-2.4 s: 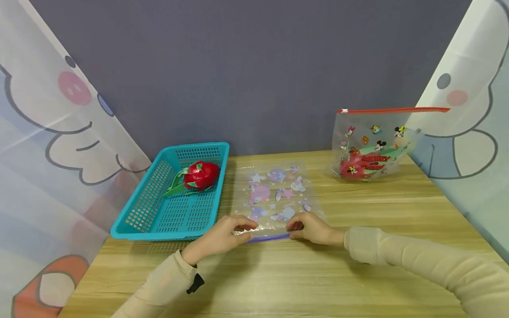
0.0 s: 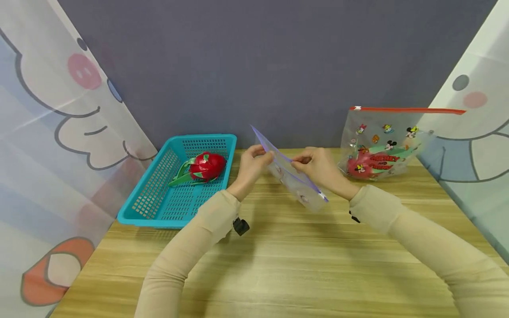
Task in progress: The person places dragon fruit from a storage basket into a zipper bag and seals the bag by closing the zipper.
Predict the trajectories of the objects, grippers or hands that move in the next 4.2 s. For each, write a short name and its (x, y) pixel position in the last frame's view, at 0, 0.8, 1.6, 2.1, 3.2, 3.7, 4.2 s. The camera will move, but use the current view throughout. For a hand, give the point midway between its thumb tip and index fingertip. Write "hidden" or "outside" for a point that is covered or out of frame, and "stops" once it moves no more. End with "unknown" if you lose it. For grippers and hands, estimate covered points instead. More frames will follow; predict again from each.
clear bag with purple zipper: (293, 177) (299, 159) (292, 166) (292, 172) (293, 159) (289, 166) (295, 157)
left hand: (271, 150) (270, 171) (257, 178) (264, 181) (274, 160) (259, 165) (258, 175)
right hand: (293, 164) (327, 124) (320, 136) (311, 147) (315, 137) (313, 142) (321, 123)

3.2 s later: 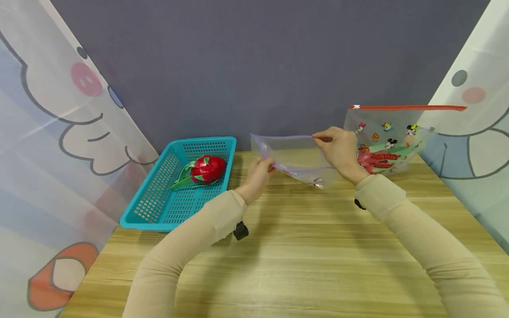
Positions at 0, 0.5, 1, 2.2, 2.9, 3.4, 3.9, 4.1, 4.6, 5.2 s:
clear bag with purple zipper: (293, 160) (290, 167) (295, 158) (290, 175) stops
left hand: (274, 161) (259, 167) (259, 177) (264, 192) (204, 152) (201, 157) (204, 163) stops
right hand: (314, 137) (313, 142) (321, 123) (304, 156) (306, 157) (307, 158) stops

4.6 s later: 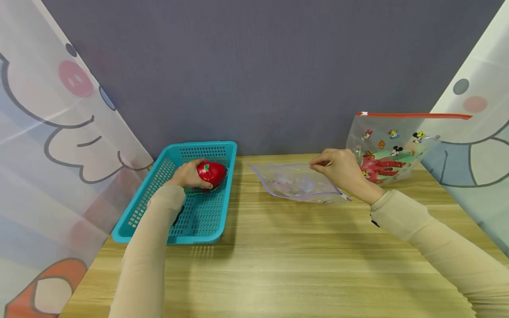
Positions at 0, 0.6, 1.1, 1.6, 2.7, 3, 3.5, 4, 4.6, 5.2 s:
clear bag with purple zipper: (297, 183) (298, 184) (297, 184) (298, 184) (299, 184) (299, 185) (304, 186) (312, 188) (312, 191) (315, 193)
red dragon fruit with green leaves: (210, 175) (210, 174) (210, 168) (209, 164) (222, 167) (233, 170) (261, 182) (279, 195) (281, 192) (286, 195)
left hand: (205, 172) (203, 172) (203, 166) (201, 163) (213, 162) (224, 164) (250, 175) (272, 192) (275, 189) (278, 193)
right hand: (312, 166) (312, 168) (312, 166) (312, 166) (312, 166) (310, 167) (310, 167) (307, 168) (303, 172) (301, 170)

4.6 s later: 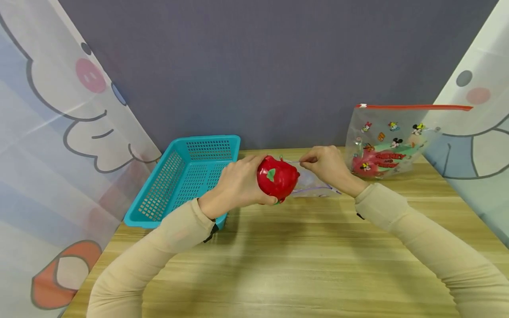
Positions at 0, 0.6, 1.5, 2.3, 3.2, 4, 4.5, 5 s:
clear bag with purple zipper: (310, 181) (313, 183) (313, 182) (315, 176) (318, 172) (315, 174) stops
red dragon fruit with green leaves: (277, 178) (281, 182) (290, 184) (292, 171) (306, 165) (300, 166) (299, 174) (298, 174)
left hand: (273, 178) (277, 182) (287, 185) (289, 172) (301, 169) (296, 166) (291, 164) (291, 175)
right hand: (302, 163) (300, 161) (296, 159) (304, 155) (309, 155) (312, 146) (323, 138) (324, 137)

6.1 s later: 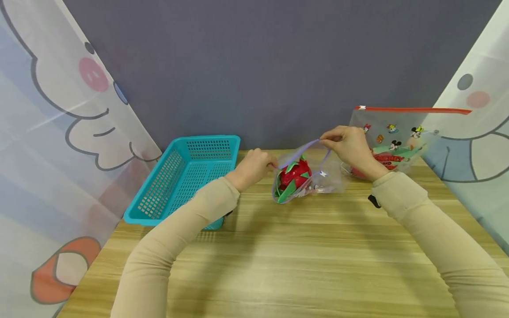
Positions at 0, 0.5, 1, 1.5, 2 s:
clear bag with purple zipper: (309, 174) (306, 170) (304, 169) (305, 170) (301, 157)
left hand: (277, 169) (277, 159) (276, 149) (277, 148) (263, 136)
right hand: (324, 139) (328, 136) (339, 146) (337, 184) (345, 155)

